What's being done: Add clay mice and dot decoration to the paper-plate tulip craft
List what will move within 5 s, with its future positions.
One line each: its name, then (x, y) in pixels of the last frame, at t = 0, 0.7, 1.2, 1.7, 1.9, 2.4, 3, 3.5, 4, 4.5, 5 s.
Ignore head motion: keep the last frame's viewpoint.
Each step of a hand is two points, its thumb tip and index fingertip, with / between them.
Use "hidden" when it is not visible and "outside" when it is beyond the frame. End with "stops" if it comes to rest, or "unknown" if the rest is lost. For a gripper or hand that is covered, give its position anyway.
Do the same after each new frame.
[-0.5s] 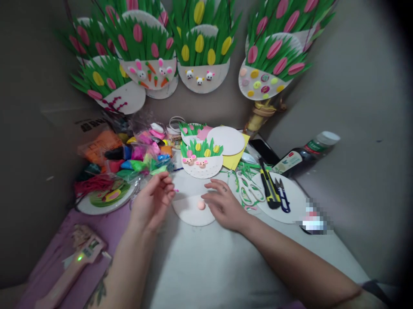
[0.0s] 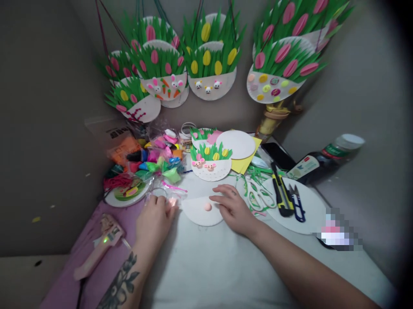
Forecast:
small clear bag of peach clay: (173, 203) (185, 193) (204, 198) (205, 205) (208, 211) (215, 209) (211, 213) (209, 205) (209, 202) (210, 202) (213, 203)
left hand: (174, 204)/(166, 206) (184, 190)/(181, 188) (206, 198)/(205, 194) (206, 204)/(207, 202) (205, 209)/(205, 203) (207, 217)/(207, 228) (216, 221)/(214, 201) (208, 207)/(207, 196) stops
right hand: (223, 204)/(210, 199) (215, 224)/(208, 192) (220, 196)/(216, 197) (216, 206)/(219, 211) (219, 209)/(226, 214) (224, 215)/(224, 224) (228, 208)/(232, 214) (225, 204)/(230, 211) (222, 205)/(223, 208) (223, 203)/(228, 205) (227, 199)/(231, 205)

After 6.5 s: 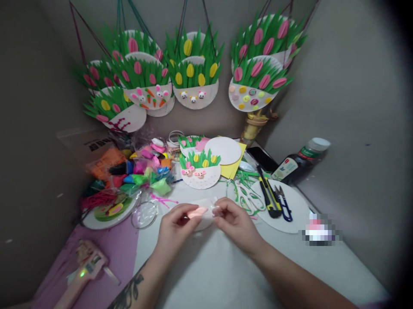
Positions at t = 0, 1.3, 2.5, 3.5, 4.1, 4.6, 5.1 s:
small clear bag of peach clay: (202, 212) (201, 218) (201, 219) (160, 221) stops
small peach clay piece: hidden hidden hidden (215, 217) (207, 217) (200, 217) (195, 221)
left hand: (198, 215)/(198, 209) (204, 219)/(202, 217) (203, 219)/(203, 218) (185, 194)/(201, 193) (166, 196)/(190, 185) (172, 198)/(196, 189) (171, 198)/(194, 189)
right hand: (214, 216)/(217, 216) (216, 214)/(210, 213) (216, 215)/(214, 218) (212, 221)/(212, 215) (200, 254)/(192, 219) (196, 246)/(194, 209) (192, 257)/(187, 219)

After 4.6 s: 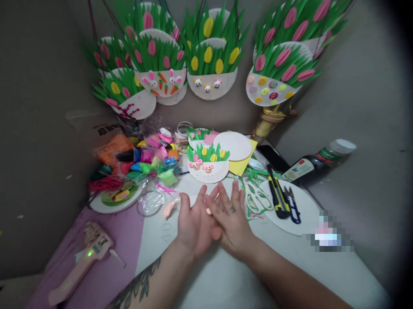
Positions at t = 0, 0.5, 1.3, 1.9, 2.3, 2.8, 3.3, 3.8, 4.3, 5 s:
small peach clay piece: (208, 211) (204, 214) (196, 219) (198, 217) (198, 215) (204, 221) (198, 213) (197, 212) (195, 213) (193, 213)
left hand: (181, 190)/(205, 183) (179, 189)/(203, 182) (169, 186)/(192, 177) (172, 186)/(196, 179) (172, 186)/(195, 179) (177, 187)/(200, 181) (174, 186)/(197, 178) (172, 187)/(196, 179) (172, 187)/(196, 180) (167, 186)/(191, 177)
right hand: (204, 239)/(204, 203) (198, 249)/(196, 212) (199, 252)/(193, 217) (199, 242)/(193, 215) (201, 234)/(193, 214) (208, 222)/(200, 218) (197, 242)/(194, 212) (200, 250)/(194, 214) (201, 242)/(193, 212) (200, 245)/(192, 214)

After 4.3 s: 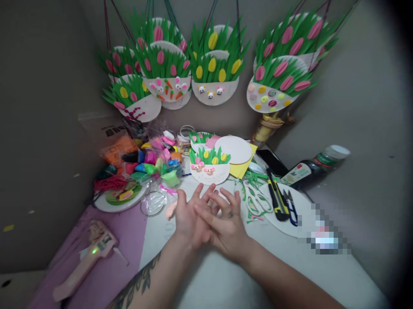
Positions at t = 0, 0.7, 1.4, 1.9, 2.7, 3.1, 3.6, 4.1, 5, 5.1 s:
left hand: (176, 187)/(198, 180) (172, 186)/(194, 177) (176, 186)/(199, 180) (177, 187)/(200, 181) (178, 186)/(201, 180) (181, 186)/(204, 182) (188, 188)/(210, 186) (177, 186)/(201, 180) stops
right hand: (204, 239)/(197, 210) (203, 241)/(196, 213) (202, 236)/(197, 216) (201, 237)/(196, 215) (205, 235)/(198, 218) (208, 223)/(200, 215) (212, 215)/(205, 210) (206, 245)/(197, 211) (207, 238)/(198, 214) (207, 239)/(198, 216)

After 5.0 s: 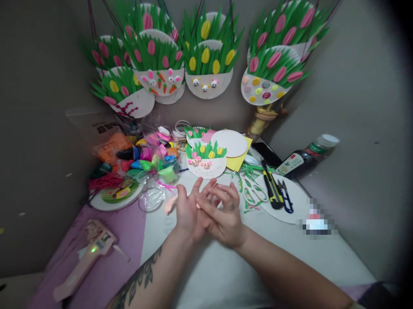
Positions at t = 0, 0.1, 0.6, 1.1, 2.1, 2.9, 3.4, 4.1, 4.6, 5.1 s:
small peach clay piece: (198, 205) (197, 208) (199, 209) (199, 205) (198, 204) (202, 207) (196, 202) (193, 201) (191, 202) (190, 202)
left hand: (174, 182)/(199, 174) (173, 182)/(198, 173) (177, 183)/(201, 175) (173, 180)/(195, 173) (169, 181)/(192, 171) (179, 181)/(201, 174) (168, 183)/(193, 171) (161, 185)/(186, 169) (162, 185)/(187, 169) (166, 183)/(188, 173)
right hand: (206, 229)/(197, 206) (206, 230)/(197, 208) (205, 213)/(199, 208) (208, 213)/(200, 204) (208, 219)/(198, 204) (206, 207)/(202, 205) (205, 213)/(201, 199) (198, 231)/(194, 203) (198, 234)/(193, 202) (196, 237)/(191, 203)

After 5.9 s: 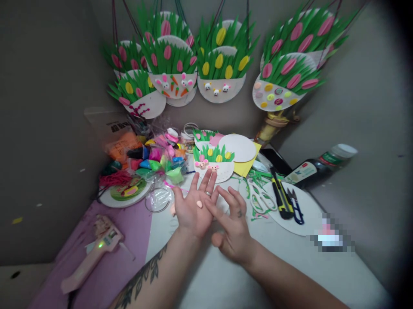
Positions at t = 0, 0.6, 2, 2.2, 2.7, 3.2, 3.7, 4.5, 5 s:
small peach clay piece: (199, 203) (200, 201) (199, 203) (199, 204) (200, 204) (200, 205) (199, 204) (208, 207) (208, 207)
right hand: (214, 245)/(205, 200) (209, 242)/(201, 202) (210, 244)/(201, 205) (210, 243)/(201, 205) (208, 242)/(201, 206) (208, 241)/(201, 207) (215, 243)/(205, 200) (213, 209)/(210, 205) (213, 209)/(210, 206)

